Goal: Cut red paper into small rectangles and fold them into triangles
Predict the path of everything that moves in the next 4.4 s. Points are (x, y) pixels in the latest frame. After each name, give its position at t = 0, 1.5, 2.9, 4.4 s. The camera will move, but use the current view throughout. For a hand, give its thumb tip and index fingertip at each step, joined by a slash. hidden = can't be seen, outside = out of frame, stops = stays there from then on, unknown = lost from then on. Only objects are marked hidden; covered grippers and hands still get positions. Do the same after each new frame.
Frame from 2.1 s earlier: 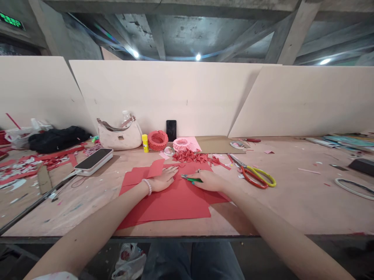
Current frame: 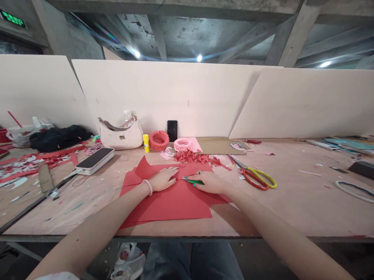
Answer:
green utility knife: (195, 181) (190, 179) (190, 174) (188, 176)
wide cut piece of red paper: (144, 168) (158, 168) stops
left hand: (177, 179)/(180, 170) (180, 181)/(181, 168) (178, 178)/(180, 168) (171, 165)/(172, 161)
right hand: (196, 183)/(186, 178) (192, 180)/(184, 174) (193, 174)/(190, 175) (190, 176)/(184, 169)

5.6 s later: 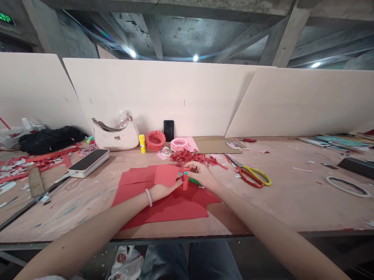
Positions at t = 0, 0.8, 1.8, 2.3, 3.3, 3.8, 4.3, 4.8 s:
small red paper rectangle: (185, 180) (185, 181) (185, 185) (187, 183) (185, 186) (180, 172) (183, 182) (184, 181)
wide cut piece of red paper: (166, 175) hidden (164, 178) (161, 174) (165, 176) (156, 172) (165, 176) (163, 172)
right hand: (186, 172)/(184, 169) (185, 171)/(182, 172) (184, 174)/(182, 179) (185, 172)/(180, 175) (187, 179)/(184, 184) (195, 172)/(195, 176) (188, 179)/(185, 183) (194, 177)/(190, 181)

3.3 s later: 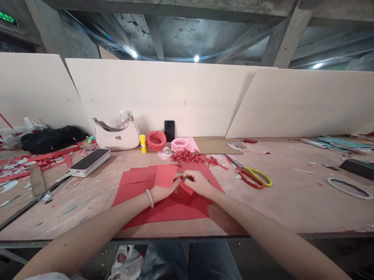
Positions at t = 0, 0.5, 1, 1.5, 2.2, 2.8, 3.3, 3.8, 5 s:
small red paper rectangle: (186, 187) (181, 172) (183, 182) (185, 181) (184, 183) (185, 186) (185, 181) (185, 180) (182, 184)
wide cut piece of red paper: (165, 176) (156, 172) (166, 176) (163, 172) (167, 176) (171, 175) (173, 177) (173, 173) (167, 172)
left hand: (183, 177)/(178, 188) (175, 166)/(173, 176) (182, 180)/(181, 188) (181, 175)/(179, 183) (183, 180)/(187, 187) (184, 182)/(186, 190) (184, 182)/(186, 188) (180, 179)/(182, 188) (182, 178)/(180, 186)
right hand: (187, 179)/(184, 184) (195, 172)/(195, 176) (188, 180)/(186, 183) (194, 177)/(191, 181) (185, 179)/(186, 179) (186, 181)/(186, 181) (185, 176)/(187, 179) (185, 172)/(189, 177) (188, 180)/(186, 181)

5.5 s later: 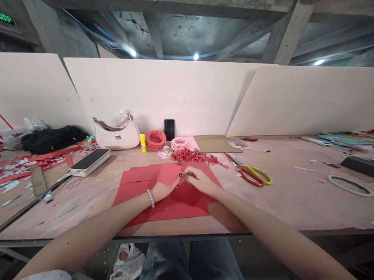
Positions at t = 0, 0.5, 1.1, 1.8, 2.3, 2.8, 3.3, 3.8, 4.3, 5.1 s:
small red paper rectangle: (182, 180) (183, 187) (185, 184) (182, 185) (183, 184) (183, 184) (185, 187) (186, 189) (185, 188) (185, 179)
wide cut piece of red paper: (169, 174) (166, 180) (162, 177) (165, 174) (162, 171) (164, 173) (168, 175) (168, 173) (166, 171) (167, 174)
left hand: (181, 174)/(181, 181) (180, 181)/(182, 185) (182, 184)/(185, 183) (181, 179)/(183, 185) (180, 177)/(180, 185) (184, 178)/(185, 186) (185, 181)/(183, 190) (183, 184)/(180, 192) (182, 183)/(180, 191) unknown

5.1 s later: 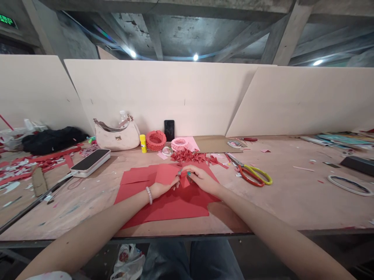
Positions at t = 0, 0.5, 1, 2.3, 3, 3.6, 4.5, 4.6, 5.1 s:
wide cut piece of red paper: (167, 175) (168, 177) hidden (172, 168) (172, 169) (175, 171) (175, 169) (173, 166) (148, 159)
right hand: (189, 175)/(182, 175) (188, 177)/(185, 178) (186, 176)/(186, 179) (188, 183)/(182, 174) (188, 183)/(182, 174) (187, 184)/(181, 174) (188, 177)/(181, 181) (188, 175)/(183, 180) (186, 178)/(184, 185)

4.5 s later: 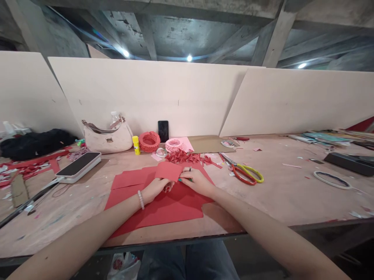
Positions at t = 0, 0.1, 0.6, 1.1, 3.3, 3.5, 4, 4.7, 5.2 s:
small red paper rectangle: (177, 180) (177, 178) (177, 182) (175, 172) (178, 172) (177, 173) (176, 175) stops
wide cut piece of red paper: (168, 171) (166, 168) (140, 162) hidden (159, 175) (155, 170) (160, 174) (149, 169) (152, 166)
left hand: (173, 179)/(172, 186) (172, 176)/(170, 183) (156, 162)/(155, 159) unknown
right hand: (182, 178)/(175, 183) (182, 177)/(176, 182) (180, 180)/(178, 187) (177, 173)/(178, 178) (179, 166)/(182, 169) (180, 168)/(181, 170) (180, 170)/(180, 173) (179, 169)/(178, 168) (179, 169)/(178, 170)

